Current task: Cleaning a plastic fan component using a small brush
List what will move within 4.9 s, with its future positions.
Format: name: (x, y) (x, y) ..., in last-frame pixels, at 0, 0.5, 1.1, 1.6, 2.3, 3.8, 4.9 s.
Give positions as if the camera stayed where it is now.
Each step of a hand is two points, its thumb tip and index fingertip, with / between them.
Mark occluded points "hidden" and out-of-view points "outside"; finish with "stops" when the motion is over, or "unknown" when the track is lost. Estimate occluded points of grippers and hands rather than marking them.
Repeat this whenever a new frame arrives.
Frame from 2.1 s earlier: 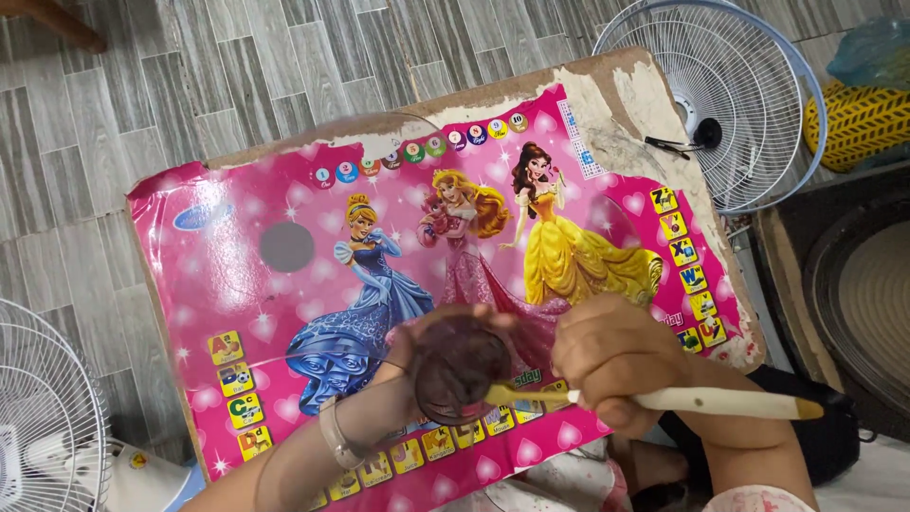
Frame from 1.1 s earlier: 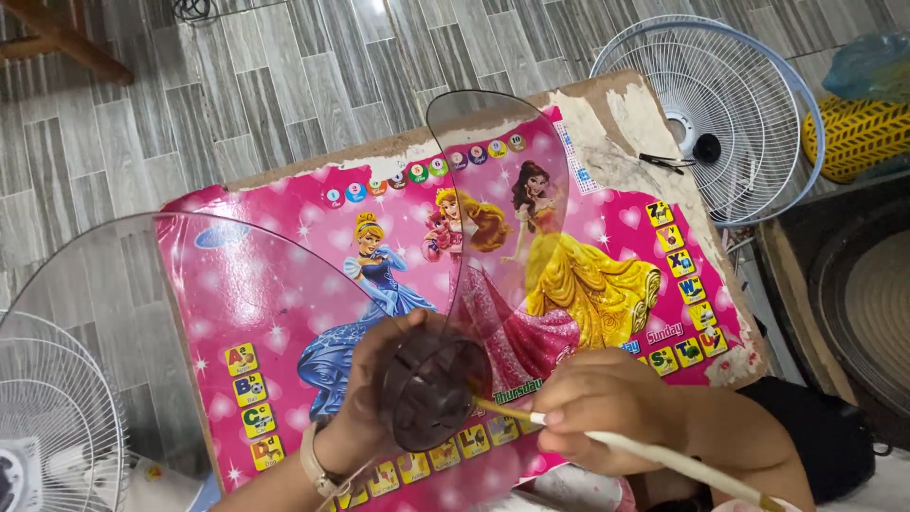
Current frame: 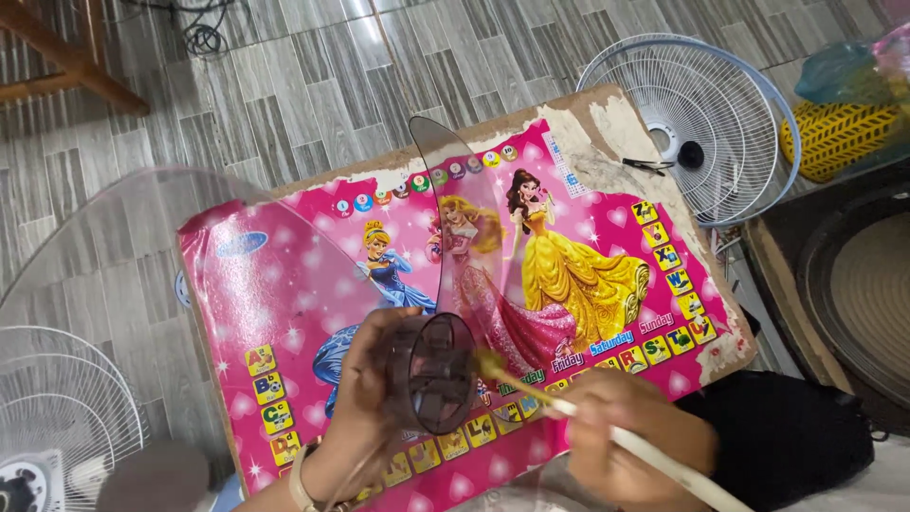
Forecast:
translucent gray plastic fan blade: (431, 373) (398, 376) (405, 393) (421, 407) (407, 409) (408, 425) (418, 427)
yellow and white toothbrush: (611, 431) (586, 431) (525, 465) (597, 485) (545, 496) hidden (584, 489)
left hand: (374, 364)/(418, 314) (336, 341)/(399, 326) (355, 350)/(398, 345) (375, 354)/(419, 351) (360, 357)/(408, 354) (354, 385)/(407, 357) (354, 408)/(411, 353)
right hand: (583, 407)/(613, 399) (553, 437)/(558, 419) (500, 469)/(505, 454) (514, 478)/(522, 467) (651, 449)/(604, 446) unknown

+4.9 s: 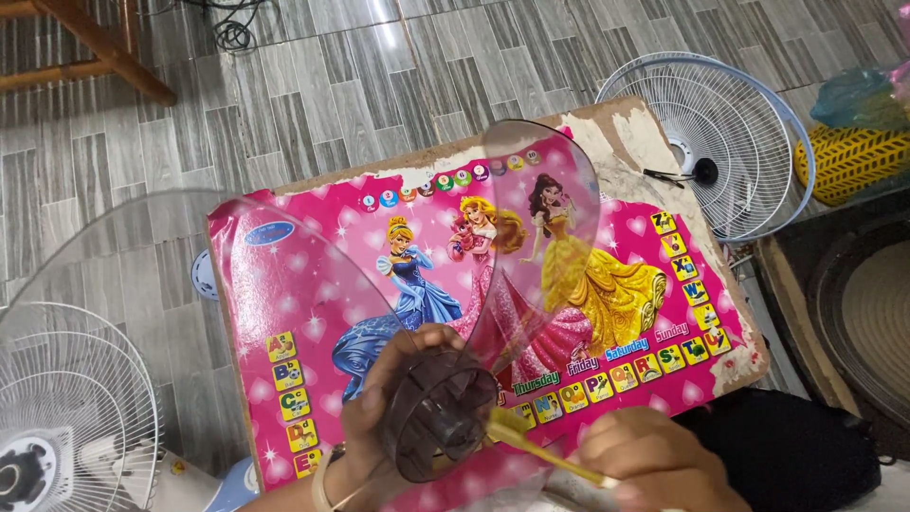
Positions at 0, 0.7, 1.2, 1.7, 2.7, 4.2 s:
translucent gray plastic fan blade: (441, 412) (449, 421) (444, 426) (444, 420) (449, 420) (386, 404)
yellow and white toothbrush: (604, 481) (631, 454) (618, 469) (639, 445) (626, 454) (562, 463)
left hand: (380, 391)/(434, 341) (399, 410)/(439, 374) (389, 417)/(430, 377) (391, 409)/(429, 371) (402, 405)/(439, 371) (348, 360)/(379, 354)
right hand: outside/(626, 492) (588, 453)/(591, 439) (597, 459)/(598, 444) (594, 446)/(602, 444) (611, 459)/(612, 443) (547, 464)/(575, 453)

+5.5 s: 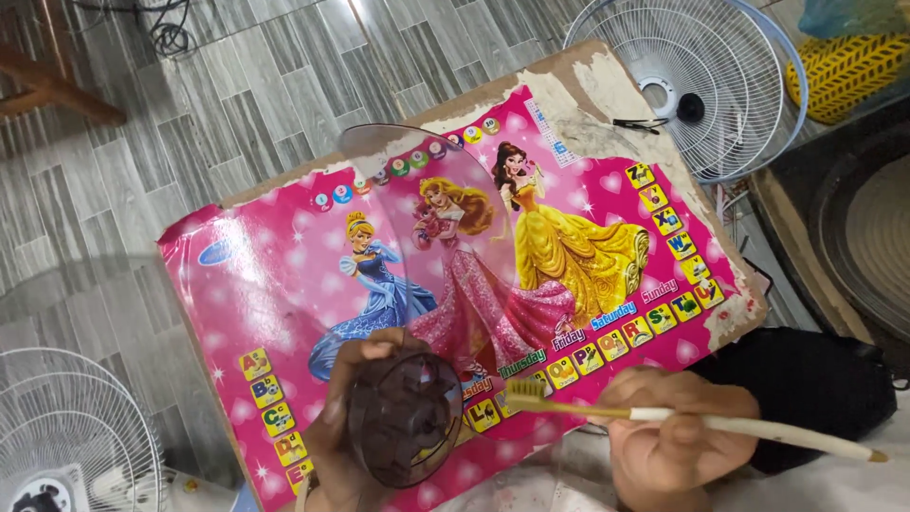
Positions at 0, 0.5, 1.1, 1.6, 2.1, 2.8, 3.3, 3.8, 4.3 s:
translucent gray plastic fan blade: (407, 418) (418, 426) (415, 417) (414, 433) (414, 429) (415, 430) (422, 426) (421, 424) (410, 454)
yellow and white toothbrush: (682, 418) (607, 446) (662, 409) (620, 454) (651, 450) (623, 476) (558, 479) (667, 451) (571, 505)
left hand: (342, 409)/(383, 359) (355, 412)/(400, 359) (349, 393)/(408, 346) (352, 396)/(416, 362) (350, 391)/(414, 359) (353, 386)/(421, 354) (364, 387)/(424, 354) (360, 384)/(424, 354) (350, 415)/(423, 389)
right hand: (683, 429)/(690, 401) (562, 445)/(573, 420) (649, 422)/(651, 393) (588, 471)/(588, 442) (653, 473)/(656, 437) (655, 510)/(638, 472) (569, 506)/(565, 469) (675, 466)/(654, 435) outside/(598, 504)

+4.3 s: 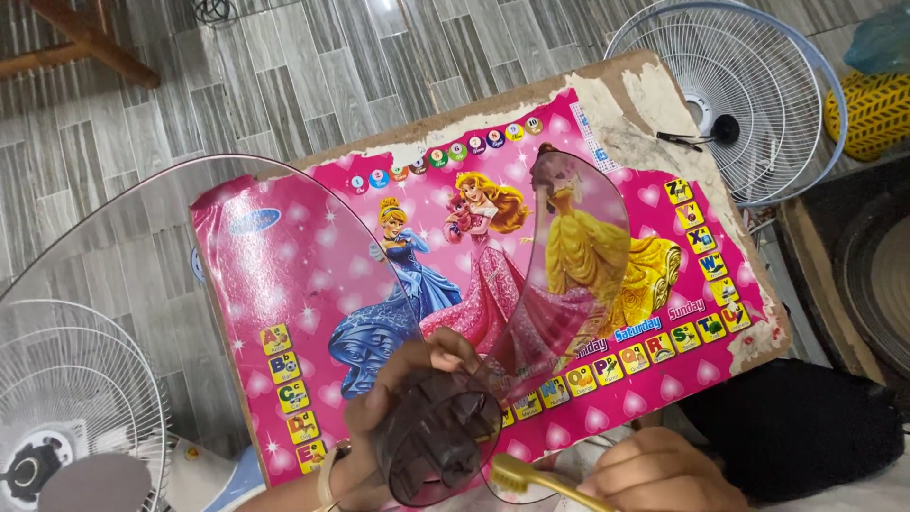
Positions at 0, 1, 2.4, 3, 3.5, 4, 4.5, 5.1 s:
translucent gray plastic fan blade: (439, 434) (439, 452) (443, 462) (443, 454) (432, 447) (435, 437) (430, 430) (432, 419)
yellow and white toothbrush: (590, 501) outside hidden (519, 510) (507, 511) (547, 503) (532, 490) (568, 471)
left hand: (383, 389)/(455, 372) (389, 419)/(462, 395) (402, 449)/(469, 413) (392, 432)/(464, 402) (380, 408)/(452, 384) (386, 389)/(457, 373) (375, 385)/(441, 369) (376, 382)/(437, 355)
right hand: outside/(617, 502) outside (613, 468)/(604, 452) outside/(549, 508) outside outside/(560, 508) outside/(547, 499) (581, 488)/(581, 469)

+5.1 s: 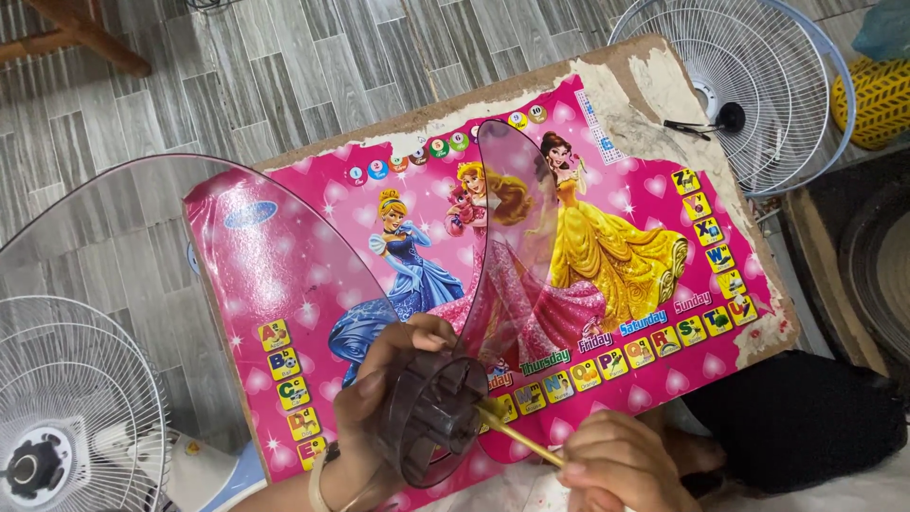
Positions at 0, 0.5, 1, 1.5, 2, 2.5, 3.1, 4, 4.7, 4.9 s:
translucent gray plastic fan blade: (431, 417) (431, 429) (426, 423) (429, 437) (418, 418) (414, 381) (412, 379) (412, 412) (412, 417) (417, 418)
yellow and white toothbrush: (569, 468) (545, 486) (577, 472) (526, 490) (609, 479) (682, 453) (598, 481) (474, 493) (483, 496) (491, 494)
left hand: (373, 380)/(436, 352) (374, 391)/(443, 368) (361, 396)/(434, 360) (372, 398)/(442, 374) (371, 373)/(424, 356) (362, 328)/(414, 310) (342, 339)/(412, 282) (336, 399)/(416, 346) (343, 412)/(423, 360) (347, 416)/(426, 363)
right hand: (582, 485)/(583, 466) outside/(555, 495) (569, 496)/(586, 479) outside/(539, 500) (592, 494)/(626, 490) (733, 485)/(703, 452) outside/(630, 504) (563, 509)/(519, 493) (509, 499)/(512, 490) (536, 511)/(524, 496)

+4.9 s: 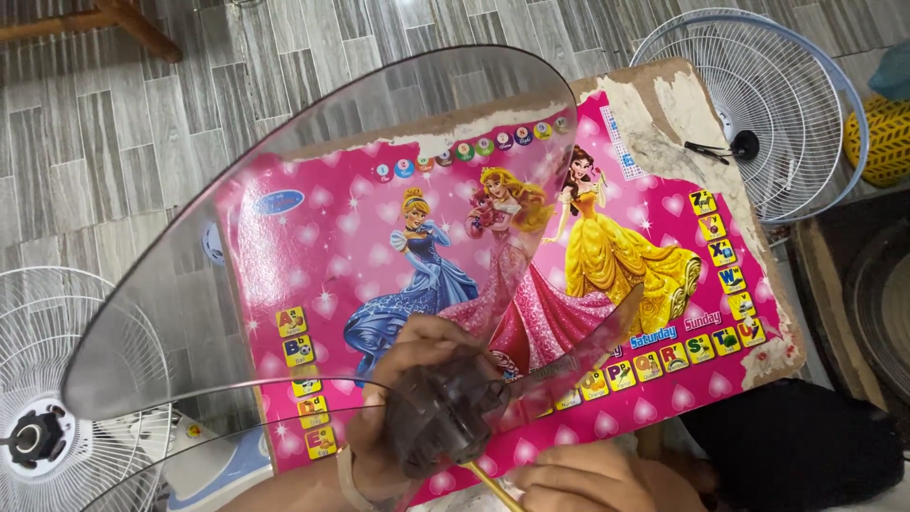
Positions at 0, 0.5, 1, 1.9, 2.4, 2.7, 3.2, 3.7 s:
translucent gray plastic fan blade: (444, 408) (430, 414) (430, 415) (464, 362) (468, 370) (464, 379) (466, 382) (468, 365)
yellow and white toothbrush: (500, 494) (569, 488) (552, 480) (520, 465) (508, 457) (513, 466) (560, 456) (563, 472)
left hand: (376, 402)/(453, 355) (355, 409)/(426, 355) (354, 405)/(422, 354) (402, 324)/(472, 264) (413, 336)/(470, 271) (411, 353)/(466, 282) (416, 355)/(469, 283) (419, 333)/(471, 272)
right hand: outside/(534, 497) outside/(595, 492) (603, 443)/(635, 449) (527, 502)/(525, 481) (500, 502)/(503, 467) (514, 488)/(518, 474) (555, 501)/(550, 458) (556, 509)/(561, 483)

